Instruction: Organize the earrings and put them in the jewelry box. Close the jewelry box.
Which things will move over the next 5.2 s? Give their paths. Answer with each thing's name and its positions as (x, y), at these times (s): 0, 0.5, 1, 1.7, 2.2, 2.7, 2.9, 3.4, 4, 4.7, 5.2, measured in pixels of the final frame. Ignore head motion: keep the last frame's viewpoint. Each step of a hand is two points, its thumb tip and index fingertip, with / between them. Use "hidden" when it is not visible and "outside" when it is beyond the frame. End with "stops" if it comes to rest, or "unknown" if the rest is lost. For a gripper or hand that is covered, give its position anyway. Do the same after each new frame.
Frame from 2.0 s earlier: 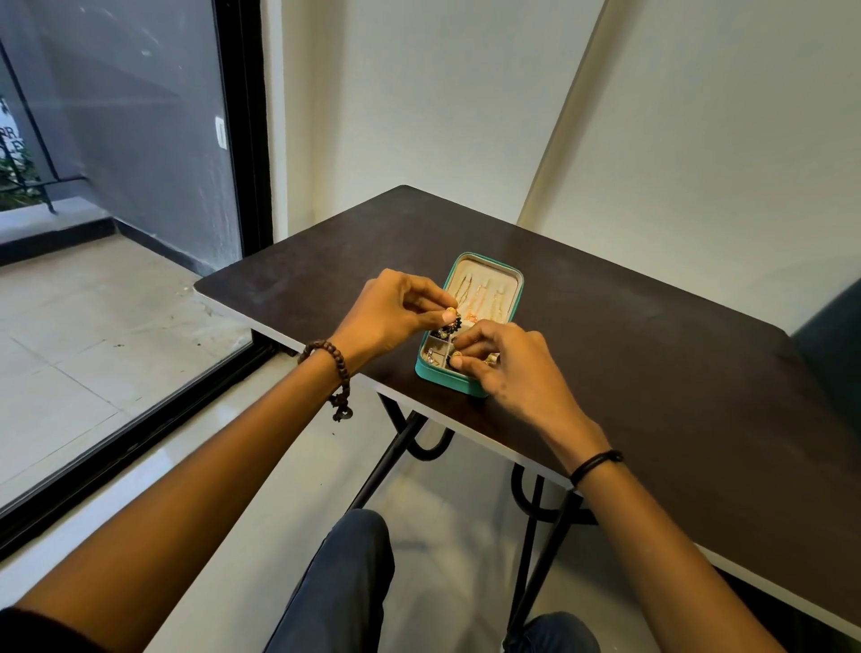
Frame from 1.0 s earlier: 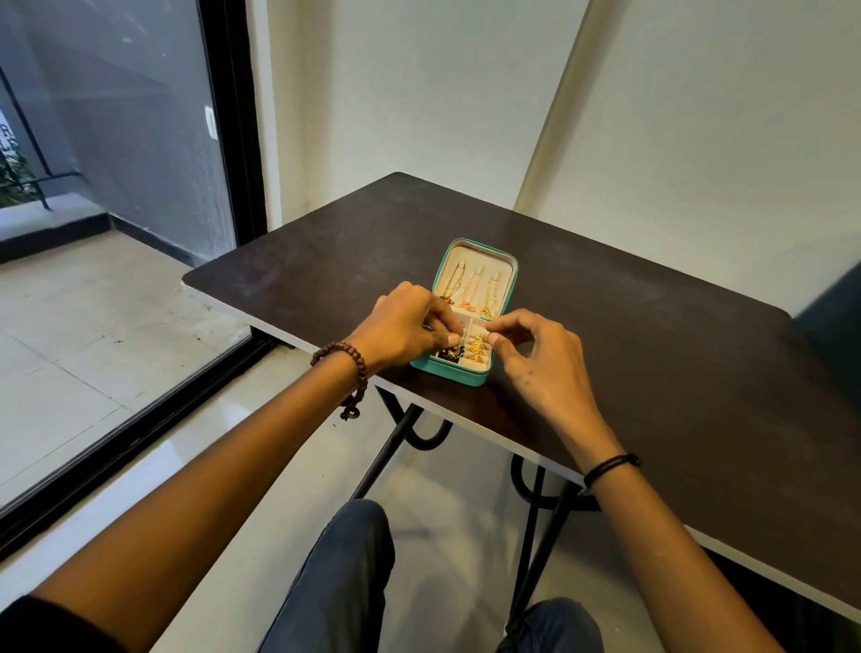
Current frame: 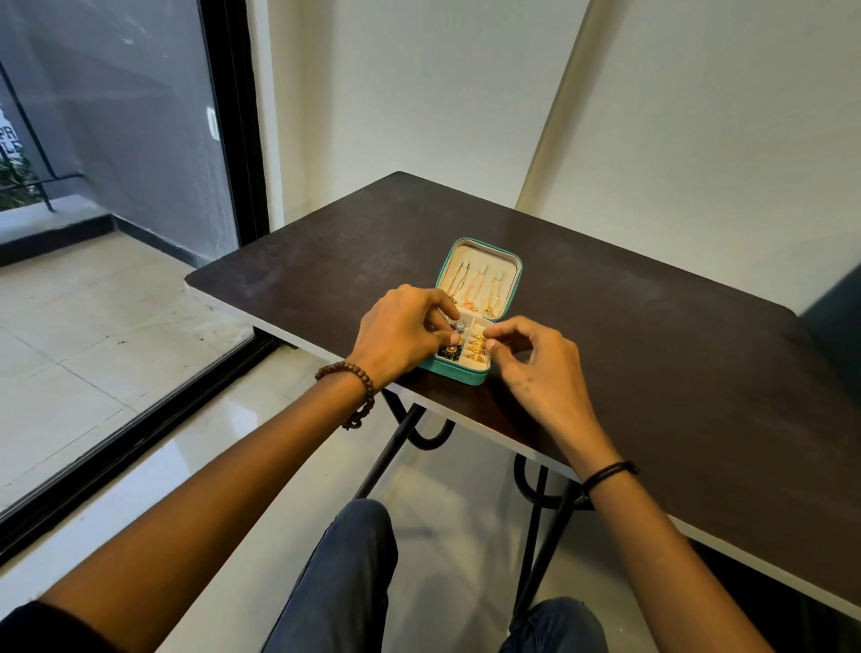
teal jewelry box: (461, 337) (461, 337) (461, 337) (461, 337) (461, 337) (481, 341) (530, 350) (612, 371) stops
left hand: (461, 334)/(458, 312) (447, 330)/(440, 307) (452, 336)/(437, 310) (449, 327)/(445, 313) (423, 311)/(415, 283) (475, 379)/(468, 301) (535, 386)/(512, 309) (615, 406)/(589, 323) (596, 401)/(574, 315) stops
right hand: (490, 339)/(485, 329) (466, 343)/(461, 326) (454, 344)/(450, 332) (457, 343)/(451, 334) (501, 326)/(507, 313) (511, 331)/(519, 314) (560, 338)/(569, 323) (641, 362)/(653, 354) (704, 336)/(671, 332) (652, 354)/(652, 345) (584, 315)/(602, 337)

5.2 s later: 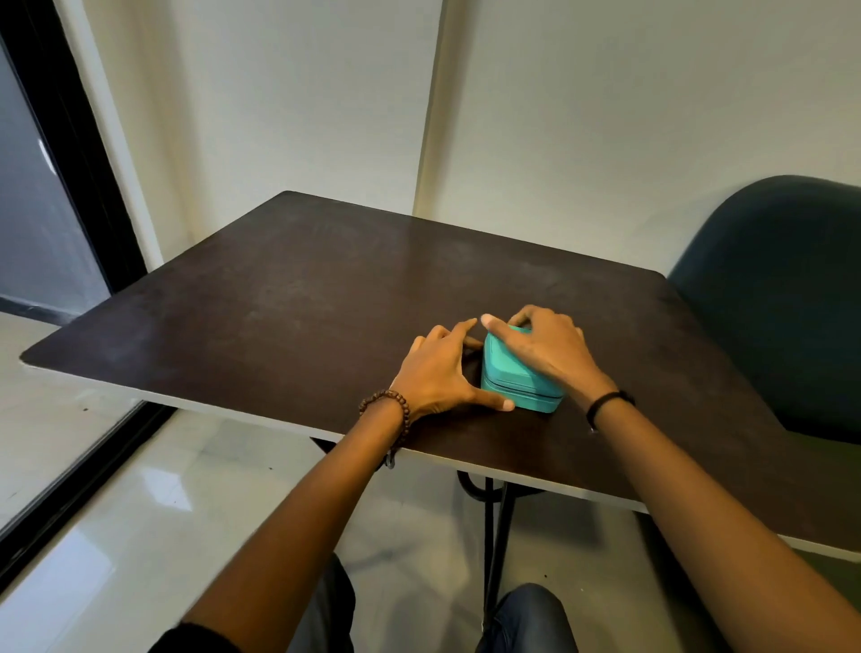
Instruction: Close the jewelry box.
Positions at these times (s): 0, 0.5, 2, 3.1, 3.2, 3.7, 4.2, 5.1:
left hand: (511, 398)/(479, 318) (510, 399)/(468, 308) (510, 398)/(458, 302) (479, 372)/(490, 323) (480, 376)/(491, 323) (502, 394)/(495, 324) (520, 395)/(500, 327) (507, 394)/(481, 327)
right hand: (486, 316)/(507, 333) (481, 327)/(482, 325) (476, 317)/(472, 318) (493, 434)/(477, 396) (499, 429)/(484, 388) (510, 398)/(520, 380) (580, 392)/(591, 378) (565, 351)/(570, 347)

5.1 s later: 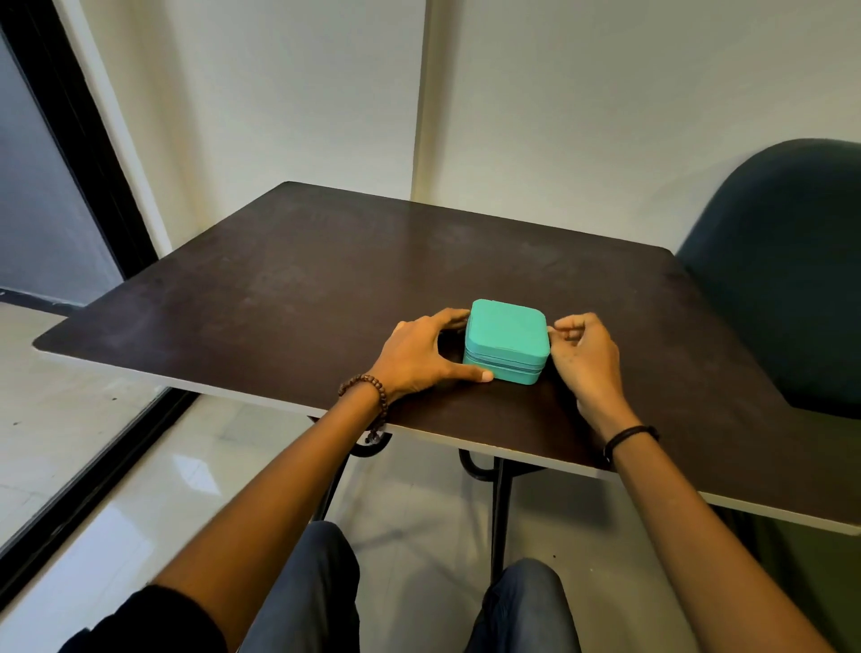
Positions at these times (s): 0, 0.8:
teal jewelry box: (507, 341) (414, 284)
left hand: (490, 371)/(467, 306) (402, 303)/(392, 269)
right hand: (552, 327)/(558, 323) (446, 290)/(446, 285)

